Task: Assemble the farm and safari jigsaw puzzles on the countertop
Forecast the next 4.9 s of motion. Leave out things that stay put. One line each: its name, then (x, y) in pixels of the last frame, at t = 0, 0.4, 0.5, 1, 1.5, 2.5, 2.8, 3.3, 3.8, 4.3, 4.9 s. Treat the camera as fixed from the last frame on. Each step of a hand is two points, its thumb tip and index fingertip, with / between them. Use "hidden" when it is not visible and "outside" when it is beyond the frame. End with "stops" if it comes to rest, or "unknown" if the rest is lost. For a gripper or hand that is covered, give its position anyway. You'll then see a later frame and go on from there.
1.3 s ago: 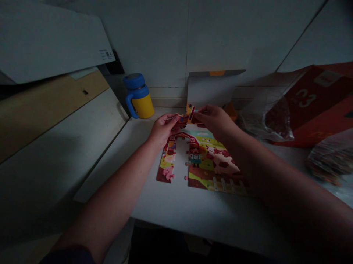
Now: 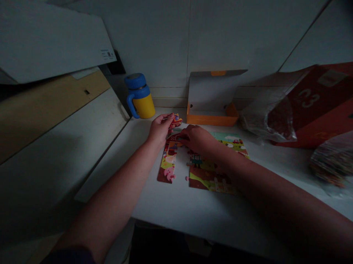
barn window puzzle piece: (176, 121) (176, 121) (177, 120) (176, 120) (177, 121) (184, 122) (185, 120) (182, 145) (180, 149) stops
left hand: (174, 114)/(173, 116) (174, 115)/(173, 116) (175, 115)/(173, 116) (175, 115)/(173, 116) (175, 116)/(174, 117) (185, 120)/(180, 119) (184, 119)/(179, 117) (174, 115)/(170, 115) (175, 116)/(171, 115) (175, 116)/(171, 116) (178, 117)/(174, 117)
right hand: (181, 140)/(182, 138) (179, 144)/(179, 139) (180, 144)/(180, 139) (180, 144)/(175, 139) (181, 144)/(176, 141) (186, 124)/(189, 127) (187, 120)/(191, 123) (188, 138)/(188, 140) (184, 145)/(184, 145) (183, 159)/(177, 146) (183, 157)/(179, 147)

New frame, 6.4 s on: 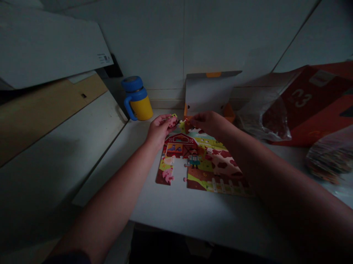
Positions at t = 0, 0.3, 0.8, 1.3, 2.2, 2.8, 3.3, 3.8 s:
green and brown path puzzle piece: (184, 125) (185, 157) (180, 164) (180, 165) (179, 164) (179, 164) hidden hidden
pink pig puzzle piece: (173, 121) (174, 122) (174, 123) (174, 123) (174, 123) (191, 144) (180, 177) (180, 179)
right hand: (190, 123)/(190, 126) (187, 149)/(186, 151) (181, 157)/(182, 156) (184, 165)/(186, 156) (179, 149)/(183, 145) (188, 137)/(188, 137) (182, 171)/(182, 173) (185, 172)/(189, 176)

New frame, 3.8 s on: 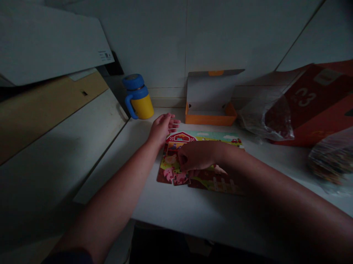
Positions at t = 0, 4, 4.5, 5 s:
left hand: (171, 113)/(174, 117) (173, 115)/(175, 120) (174, 115)/(175, 121) (182, 122)/(183, 127)

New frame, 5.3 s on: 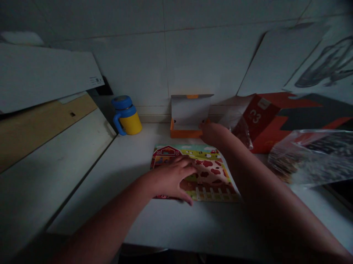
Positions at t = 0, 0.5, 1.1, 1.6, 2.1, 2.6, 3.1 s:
farm jigsaw puzzle: (193, 171) (192, 169) (178, 144) (175, 141) stops
red barn puzzle piece: (168, 153) (168, 152) (161, 136) (161, 134) (161, 132) (161, 130) hidden
barn window puzzle piece: (165, 160) (166, 160) (159, 141) (159, 139) (159, 136) (159, 134) hidden
open orange cardboard box: (190, 120) (190, 120) (193, 110) (183, 118) (186, 118) (193, 99) (183, 121)
left hand: (193, 203)/(200, 173) (190, 199)/(199, 183) (177, 161)/(185, 155) (171, 150)/(171, 149) (173, 152)/(175, 148) (171, 150)/(176, 146) (174, 151)/(176, 148)
right hand: (198, 140)/(199, 132) (198, 130)/(200, 129) (203, 122)/(203, 122) (191, 131)/(192, 131) (194, 129)/(195, 129) (200, 119)/(200, 118) (192, 133)/(193, 133)

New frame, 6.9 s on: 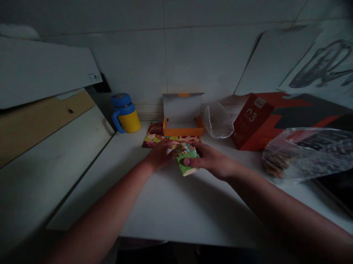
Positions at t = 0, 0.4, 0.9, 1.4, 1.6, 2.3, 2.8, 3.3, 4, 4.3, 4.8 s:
stack of safari puzzle pieces: (186, 158) (193, 156) (194, 159) (194, 161) (196, 159) (197, 157) (197, 155) (194, 159) (190, 156) stops
left hand: (177, 151)/(181, 147) (186, 153)/(189, 148) (194, 171)/(194, 151) (200, 176)/(198, 150) (199, 177)/(198, 147) (195, 163)/(194, 145) (185, 149)/(192, 146) (195, 172)/(195, 149) (192, 169)/(190, 147) (192, 170)/(190, 147) (191, 169)/(193, 146)
right hand: (184, 162)/(179, 152) (190, 169)/(195, 151) (194, 169)/(193, 154) (193, 166)/(192, 157) (196, 163)/(192, 156) (202, 149)/(193, 153) (195, 163)/(195, 151) (193, 171)/(196, 152) (196, 165)/(201, 162) (197, 166)/(202, 165) (193, 171)/(199, 144)

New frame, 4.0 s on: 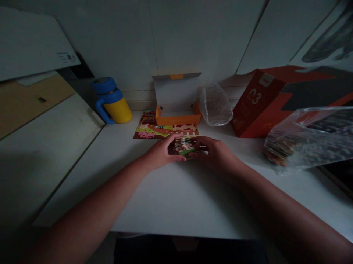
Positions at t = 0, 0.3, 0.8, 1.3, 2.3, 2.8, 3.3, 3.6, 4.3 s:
left hand: (185, 160)/(184, 136) (185, 161)/(184, 136) (184, 160)/(186, 135) (182, 161)/(185, 133) (187, 159)/(185, 136) (184, 159)/(186, 136) (185, 164)/(190, 137) (185, 162)/(191, 146) (182, 159)/(190, 144)
right hand: (190, 155)/(195, 152) (191, 157)/(197, 155) (187, 162)/(194, 133) (181, 157)/(186, 138) (189, 157)/(195, 152) (187, 162)/(185, 162) (191, 158)/(184, 159) (191, 158)/(189, 154) (197, 154)/(197, 151)

